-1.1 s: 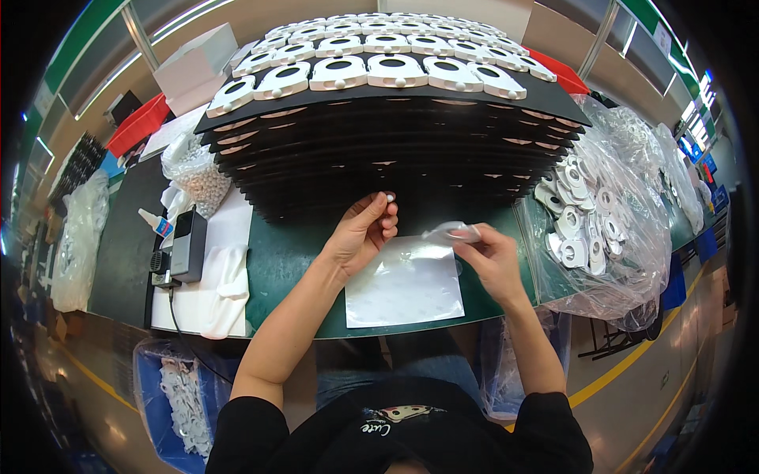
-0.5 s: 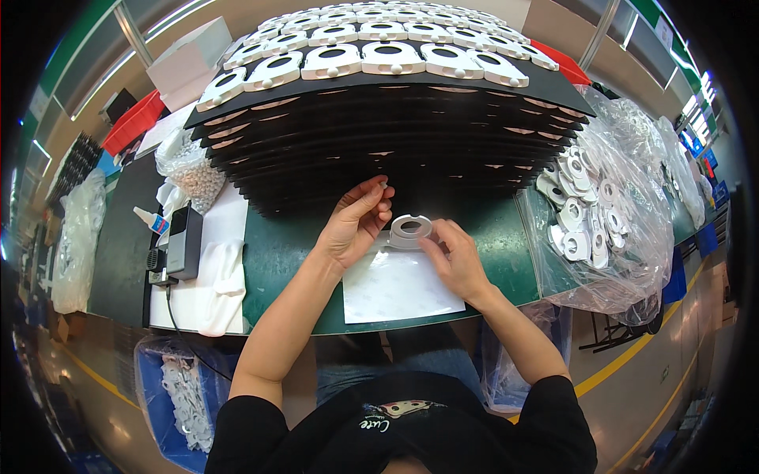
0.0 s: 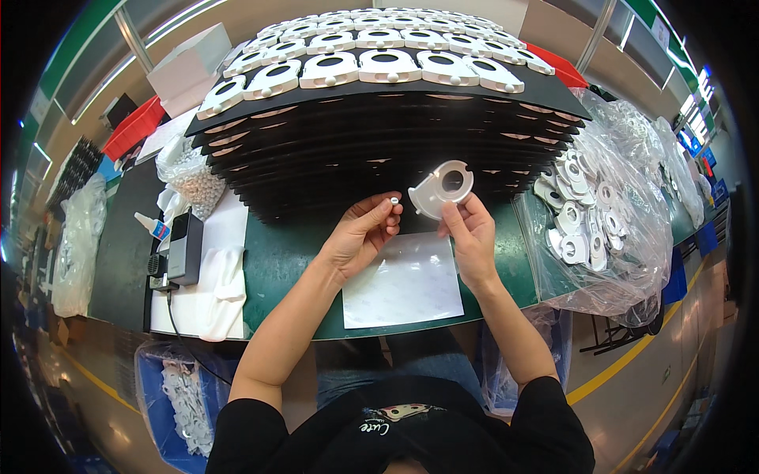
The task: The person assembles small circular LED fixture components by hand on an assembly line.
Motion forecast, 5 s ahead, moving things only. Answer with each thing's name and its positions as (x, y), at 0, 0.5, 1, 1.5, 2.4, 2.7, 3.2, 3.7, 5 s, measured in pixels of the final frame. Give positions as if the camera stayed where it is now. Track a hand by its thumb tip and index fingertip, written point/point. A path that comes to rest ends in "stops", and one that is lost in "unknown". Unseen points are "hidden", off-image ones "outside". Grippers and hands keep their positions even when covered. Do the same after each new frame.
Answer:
white plastic plate with round hole: (441, 188) (428, 179) (417, 185) (544, 88) (532, 82) stops
white plastic plate with round hole: hidden hidden hidden hidden hidden (557, 241) (511, 220) (507, 221) (439, 181)
small white round button: (394, 201) (398, 205) (393, 207) (523, 119) hidden hidden hidden hidden hidden
small white round button: hidden hidden hidden hidden hidden hidden hidden (127, 143) (398, 201)
left hand: (386, 200)/(395, 196) (388, 201)/(397, 207) (384, 199)/(397, 215) (352, 184)/(382, 215) (345, 190)/(346, 182) (155, 180)/(136, 178) (206, 148)/(200, 147) (132, 141)/(124, 141) (391, 204)/(392, 195)
right hand: (447, 203)/(441, 198) (434, 193)/(428, 190) (424, 199)/(421, 196) (561, 112)/(583, 94) (565, 213)/(585, 213) (564, 215)/(583, 197) (521, 231)/(520, 229) (518, 233)/(518, 236) (446, 197)/(441, 193)

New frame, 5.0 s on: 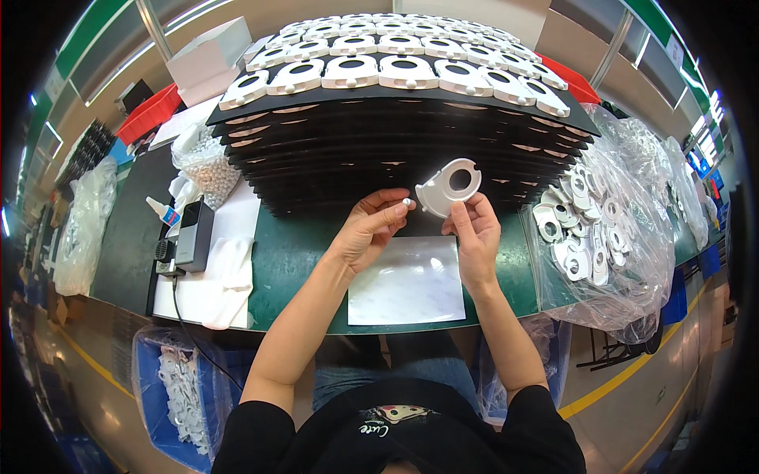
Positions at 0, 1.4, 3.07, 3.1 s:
white plastic plate with round hole: (449, 187) (435, 186) (573, 106) (573, 106)
left hand: (402, 206)/(403, 198) (397, 199)/(406, 226) (193, 229)/(179, 217) (162, 228)/(147, 219)
right hand: (456, 203)/(451, 199) (439, 205)/(439, 206) (511, 223)/(509, 217) (513, 222)/(511, 217)

